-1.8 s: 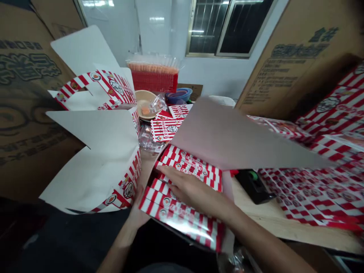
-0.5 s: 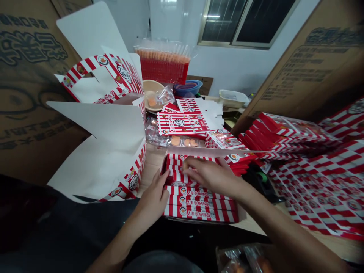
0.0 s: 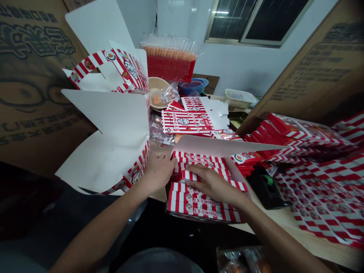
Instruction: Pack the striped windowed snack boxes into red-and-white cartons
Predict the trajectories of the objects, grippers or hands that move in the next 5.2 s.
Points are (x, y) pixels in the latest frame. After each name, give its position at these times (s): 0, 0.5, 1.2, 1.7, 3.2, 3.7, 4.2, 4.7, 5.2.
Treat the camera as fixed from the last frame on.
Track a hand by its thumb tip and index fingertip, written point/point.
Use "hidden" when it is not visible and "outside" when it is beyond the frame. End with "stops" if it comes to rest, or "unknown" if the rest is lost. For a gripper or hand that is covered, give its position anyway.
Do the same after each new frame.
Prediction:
red-and-white striped carton: (205, 186) (203, 186) (202, 184) (202, 184) (198, 184) (194, 188) (192, 189) (193, 186) (194, 187)
striped windowed snack box: (209, 180) (207, 178) (206, 179) (202, 180) hidden hidden hidden hidden hidden
striped windowed snack box: hidden hidden hidden hidden (316, 147) (266, 164) (229, 179) (229, 180) (220, 175)
left hand: (168, 168)/(173, 165) (171, 169)/(175, 168) (172, 183)/(173, 180) (177, 177)/(179, 169) (192, 220)/(189, 221) (204, 138)/(184, 148) (218, 140)/(200, 150) (213, 141)/(206, 143) (218, 140)/(205, 146)
right hand: (185, 181)/(179, 173) (185, 180)/(179, 172) (177, 177)/(171, 167) (202, 187)/(197, 170) (339, 174)/(323, 168) (289, 176)/(278, 170) (246, 173)/(239, 162) (235, 177)/(228, 165) (228, 166)/(224, 151)

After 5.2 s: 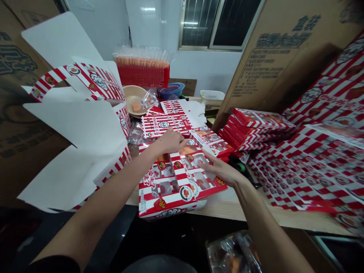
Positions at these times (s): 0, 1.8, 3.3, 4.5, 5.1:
red-and-white striped carton: (173, 186) (168, 182) (167, 201) (173, 185) (176, 191)
striped windowed snack box: (195, 171) (156, 177) (147, 218) hidden hidden
left hand: (189, 139)/(180, 146) (145, 170)/(141, 156) (130, 209)/(127, 201) (163, 160)/(161, 150) (153, 159)/(158, 163)

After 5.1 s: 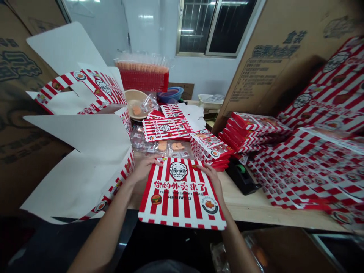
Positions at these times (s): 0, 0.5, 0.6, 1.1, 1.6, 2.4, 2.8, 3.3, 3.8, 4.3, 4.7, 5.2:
piece of clear tape: hidden hidden hidden hidden hidden hidden hidden hidden hidden hidden (250, 198) (185, 215)
left hand: (158, 161)/(162, 165) (184, 176)/(187, 169) (167, 170)/(169, 160) (147, 209)/(156, 199) (144, 212)/(150, 205) (150, 219)/(154, 213) (150, 222)/(154, 212) (151, 216)/(153, 214) (173, 219)/(179, 215) (174, 217)/(179, 215) (174, 218)/(181, 213) (176, 220)/(181, 214)
right hand: (200, 173)/(198, 166) (212, 230)/(204, 206) (212, 224)/(206, 201) (211, 222)/(205, 209) (201, 225)/(200, 216) (198, 220)/(195, 210) (163, 219)/(157, 215) (191, 215)/(185, 207) (246, 187)/(240, 184) (259, 185)/(259, 189) (253, 188)/(254, 198) (186, 210)/(183, 224)

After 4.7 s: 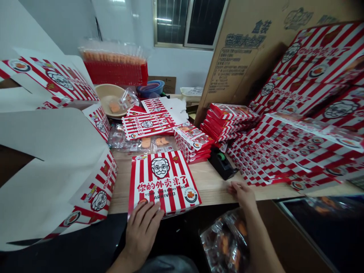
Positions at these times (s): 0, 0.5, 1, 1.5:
piece of clear tape: (229, 183) (168, 211) (172, 212) hidden
left hand: (157, 216)/(164, 211) (159, 218)/(164, 211) (160, 219)/(169, 208) (129, 198)/(138, 188)
right hand: (231, 174)/(232, 183) (168, 207)/(167, 220) (169, 213)/(170, 225) (206, 189)/(193, 188)

